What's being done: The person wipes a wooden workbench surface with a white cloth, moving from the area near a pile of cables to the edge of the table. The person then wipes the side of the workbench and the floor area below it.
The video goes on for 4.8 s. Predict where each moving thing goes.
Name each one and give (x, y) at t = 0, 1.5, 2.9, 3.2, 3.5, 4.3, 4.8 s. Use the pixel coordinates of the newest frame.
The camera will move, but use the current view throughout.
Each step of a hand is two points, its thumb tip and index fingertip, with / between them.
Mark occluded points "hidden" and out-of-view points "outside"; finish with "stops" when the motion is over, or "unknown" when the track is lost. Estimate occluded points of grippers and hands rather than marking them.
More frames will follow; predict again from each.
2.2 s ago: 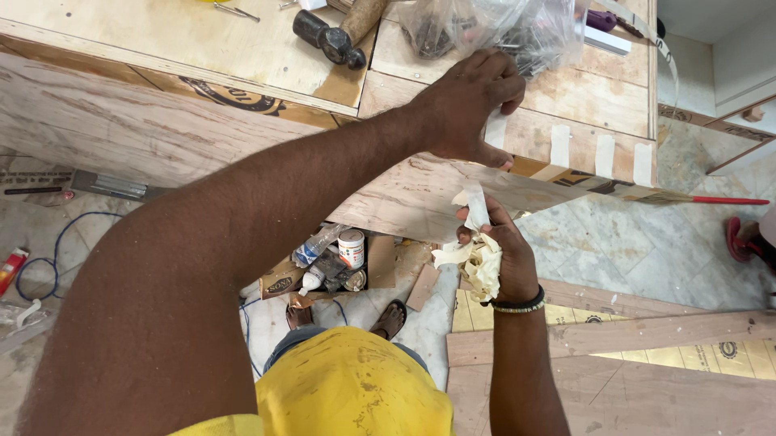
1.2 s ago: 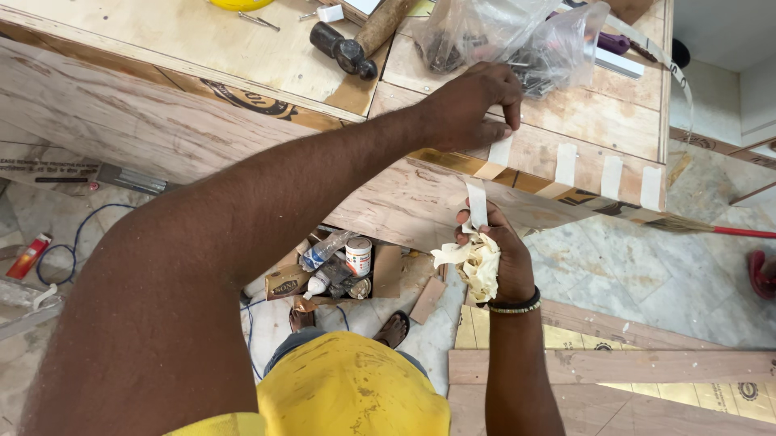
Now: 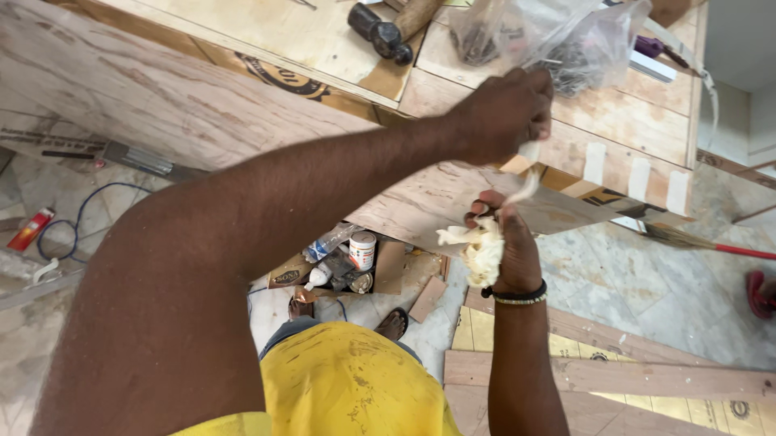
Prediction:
crumpled wad of masking tape: (483, 252) (500, 286) (495, 270) (493, 255) (505, 244) (487, 256) (488, 272)
strip of white masking tape: (527, 155) (514, 219) hidden hidden hidden hidden hidden
strip of white masking tape: (594, 166) (594, 166) (539, 165) (523, 158) (520, 166) (513, 188) (505, 206)
left hand: (545, 134)/(531, 133) (513, 182)/(520, 126) (542, 162)/(539, 129) (544, 139)/(527, 127) (520, 198)/(521, 188) (498, 184)/(492, 155) (495, 180)/(490, 154)
right hand: (515, 207)/(485, 196) (529, 247)/(510, 257) (524, 234)/(506, 218) (542, 210)/(504, 201) (553, 188)/(528, 174) (529, 203)/(508, 213) (523, 226)/(504, 233)

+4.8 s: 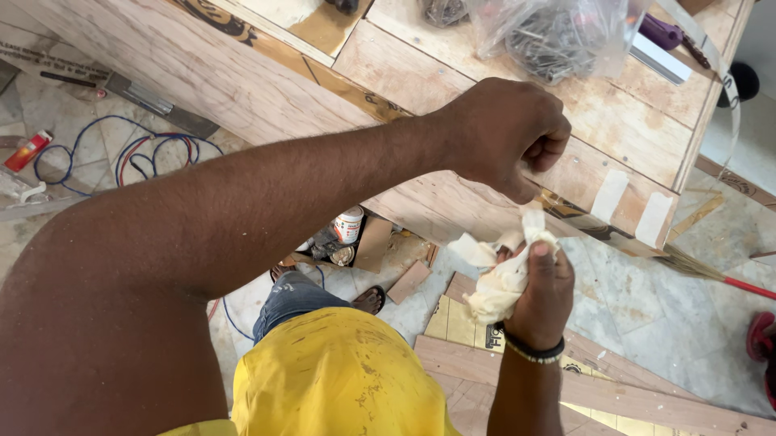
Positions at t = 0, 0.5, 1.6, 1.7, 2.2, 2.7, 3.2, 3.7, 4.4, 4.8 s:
crumpled wad of masking tape: (500, 286) (482, 276) (488, 292) (492, 290) (537, 276) (546, 289) (526, 323) (511, 316) (515, 321) (513, 322)
strip of white masking tape: (533, 224) (514, 212) hidden hidden hidden hidden hidden hidden hidden hidden
strip of white masking tape: (609, 196) (609, 196) (599, 197) (597, 190) (592, 209) (587, 230) (567, 261) hidden hidden hidden
left hand: (525, 191)/(525, 162) (533, 200)/(522, 155) (608, 179)/(606, 159) (615, 166)/(608, 155) (576, 244)/(570, 232) (558, 218)/(577, 184) (561, 215)/(579, 181) (579, 227)/(621, 157) (600, 215)/(664, 148) (597, 210)/(661, 141)
right hand: (546, 243)/(523, 246) (514, 234)/(499, 239) (514, 254)/(506, 240) (515, 253)/(506, 242) (620, 232)/(573, 207) (607, 242)/(571, 248) (581, 290)/(549, 293) (546, 285)/(534, 272) (548, 288)/(554, 255) (543, 290)/(550, 259)

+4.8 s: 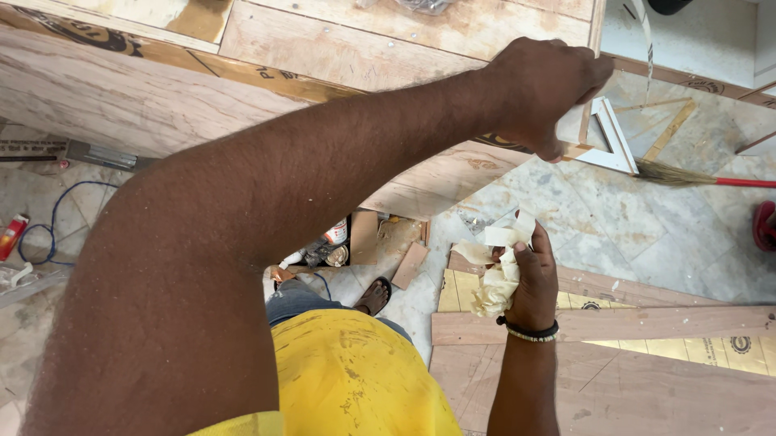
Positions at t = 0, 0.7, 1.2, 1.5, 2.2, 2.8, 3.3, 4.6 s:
crumpled wad of masking tape: (497, 282) (515, 257) (554, 222) (610, 247) (552, 219) (483, 235) (436, 266) (319, 293)
strip of white masking tape: (570, 125) (597, 120) (609, 153) (614, 166) hidden hidden hidden hidden
left hand: (549, 155)/(591, 77) (599, 81)/(580, 83) (589, 175)/(600, 143) (578, 156)/(606, 106) (510, 162)/(521, 112) (454, 165)/(455, 114) (455, 287)/(428, 246) (312, 287)/(342, 272)
right hand: (518, 245)/(519, 214) (562, 210)/(533, 188) (601, 158)/(573, 150) (645, 201)/(625, 212) (574, 172)/(591, 136) (497, 208)/(480, 212) (448, 231)/(424, 232) (291, 284)/(290, 289)

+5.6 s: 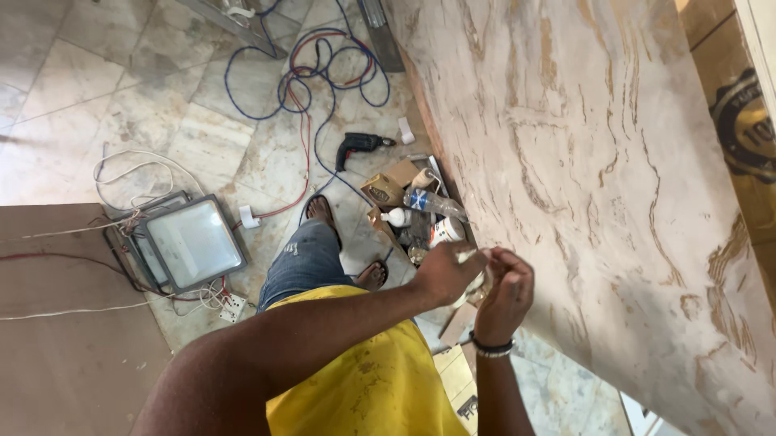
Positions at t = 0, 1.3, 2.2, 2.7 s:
crumpled wad of masking tape: (478, 279) (432, 179) outside outside
left hand: (488, 251)/(477, 248) (444, 177)/(434, 187) outside outside
right hand: (519, 272)/(505, 255) (473, 166)/(441, 159) outside outside

